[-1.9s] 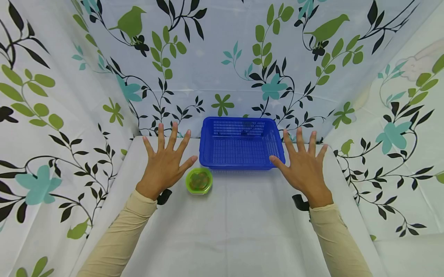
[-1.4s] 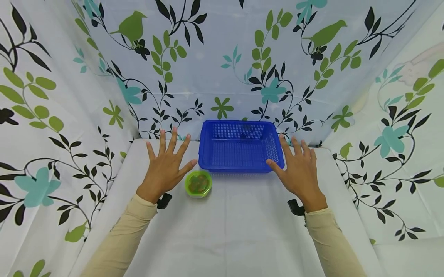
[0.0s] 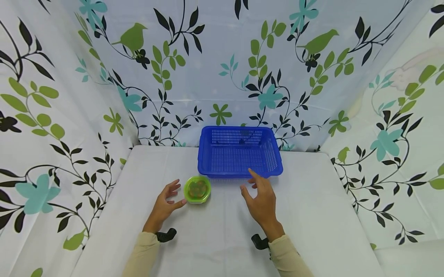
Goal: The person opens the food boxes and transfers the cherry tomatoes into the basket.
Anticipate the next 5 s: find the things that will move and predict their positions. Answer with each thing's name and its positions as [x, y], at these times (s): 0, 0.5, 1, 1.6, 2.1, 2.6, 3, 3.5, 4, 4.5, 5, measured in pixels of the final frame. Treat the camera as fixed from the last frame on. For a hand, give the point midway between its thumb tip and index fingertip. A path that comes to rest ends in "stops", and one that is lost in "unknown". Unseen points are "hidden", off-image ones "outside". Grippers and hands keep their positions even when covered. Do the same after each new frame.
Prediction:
round green plastic lid: [198, 189] [198, 189] [198, 189] [198, 189] [197, 189] [197, 189] [198, 189] [202, 189] [215, 190] [229, 191] [230, 195]
right hand: [241, 177] [227, 185] [210, 193] [201, 196] [199, 198] [199, 198] [199, 197] [204, 198] [218, 200] [231, 201] [232, 203]

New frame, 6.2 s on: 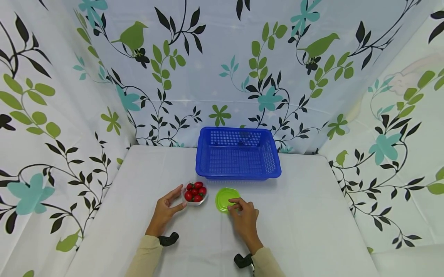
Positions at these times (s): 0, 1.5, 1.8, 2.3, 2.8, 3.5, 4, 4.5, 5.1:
red cherry tomato: [203, 191] [203, 191] [203, 191] [201, 191] [200, 190] [203, 179] [209, 170] [215, 163] [218, 157]
right hand: [224, 204] [196, 192] [197, 192] [198, 190] [199, 187] [204, 176] [211, 167] [217, 159] [219, 154]

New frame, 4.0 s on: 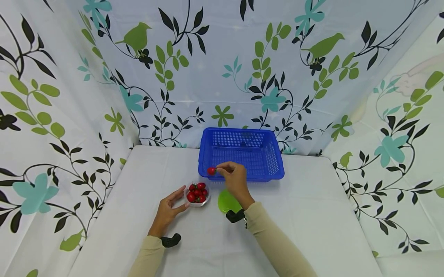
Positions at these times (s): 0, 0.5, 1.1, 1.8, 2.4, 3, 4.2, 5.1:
red cherry tomato: [212, 171] [218, 163] [220, 157] [221, 149] [220, 147] [220, 149] [223, 156] [224, 156]
right hand: [213, 168] [220, 160] [222, 155] [223, 147] [222, 145] [222, 149] [226, 156] [228, 154]

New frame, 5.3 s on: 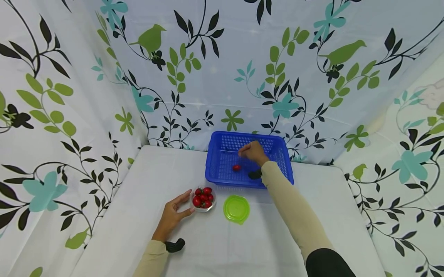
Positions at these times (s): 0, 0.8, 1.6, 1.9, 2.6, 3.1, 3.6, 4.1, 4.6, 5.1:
right hand: [235, 154] [228, 151] [217, 172] [214, 179] [204, 191] [198, 196] [196, 198] [194, 198] stops

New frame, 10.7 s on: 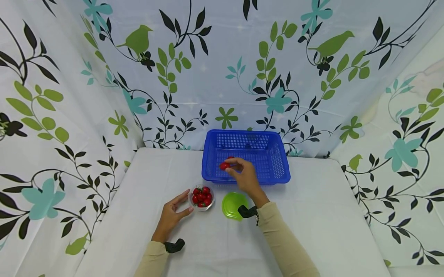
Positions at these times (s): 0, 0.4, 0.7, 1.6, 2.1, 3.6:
red cherry tomato: [224, 166] [228, 162] [231, 160] [234, 153] stops
right hand: [222, 165] [227, 161] [228, 159] [232, 153] [231, 153] [235, 155]

